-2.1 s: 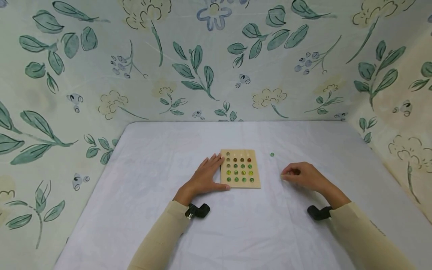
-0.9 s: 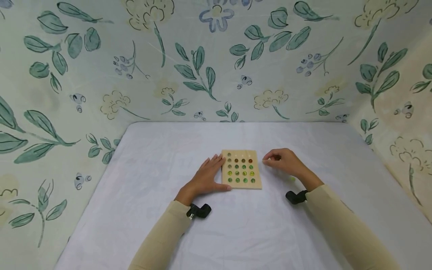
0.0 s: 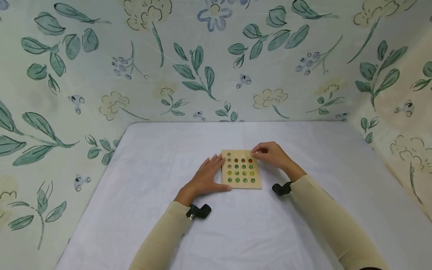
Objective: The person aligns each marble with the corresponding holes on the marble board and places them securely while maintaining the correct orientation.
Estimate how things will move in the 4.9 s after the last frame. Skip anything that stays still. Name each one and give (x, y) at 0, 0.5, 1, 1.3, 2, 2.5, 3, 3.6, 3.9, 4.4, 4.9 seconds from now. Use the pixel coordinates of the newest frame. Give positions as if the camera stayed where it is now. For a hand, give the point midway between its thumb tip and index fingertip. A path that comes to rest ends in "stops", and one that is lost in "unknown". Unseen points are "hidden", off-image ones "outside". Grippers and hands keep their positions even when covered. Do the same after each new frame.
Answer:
right hand: (255, 155) (247, 153) (242, 152) (241, 152) (239, 153) (238, 154) (238, 154) (242, 153) (247, 154) (256, 157) (266, 160)

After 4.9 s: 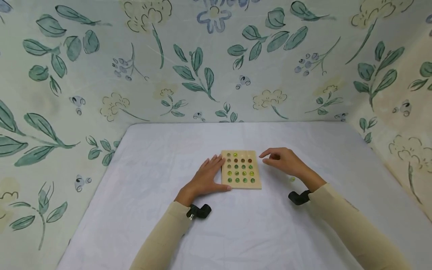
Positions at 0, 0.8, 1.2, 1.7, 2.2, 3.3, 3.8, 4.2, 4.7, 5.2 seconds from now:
yellow-green glass marble: (292, 179) (292, 179) (292, 179) (292, 179) (292, 179) (295, 178) (291, 174) (281, 169) (274, 160) (270, 155)
right hand: (265, 160) (282, 164) (290, 168) (295, 175) (296, 179) (297, 179) (294, 176) (285, 169) (277, 161) (272, 155)

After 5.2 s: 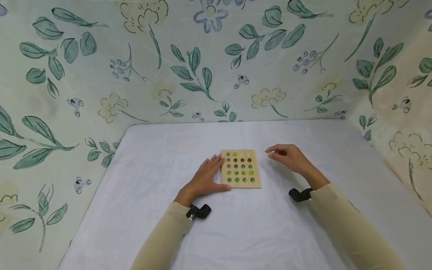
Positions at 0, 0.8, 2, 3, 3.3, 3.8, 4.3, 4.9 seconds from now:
yellow-green glass marble: (269, 154) (256, 148) (241, 153) stops
right hand: (271, 154) (259, 149) (245, 152) (243, 154) (243, 154) (244, 153) (252, 151) (263, 149)

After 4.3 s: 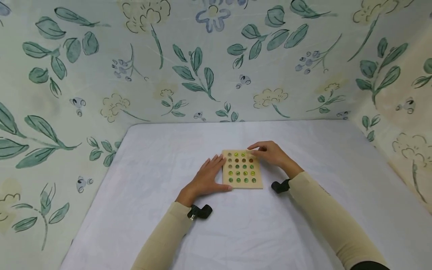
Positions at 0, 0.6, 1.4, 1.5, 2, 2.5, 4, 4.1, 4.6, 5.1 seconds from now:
green glass marble: hidden hidden (274, 154) (274, 154) (274, 154) (274, 154) (273, 153) (273, 153) (266, 152) (259, 151)
right hand: (253, 151) (265, 149) (278, 151) (279, 152) (279, 153) (279, 155) (277, 154) (277, 153) (270, 152) (261, 152)

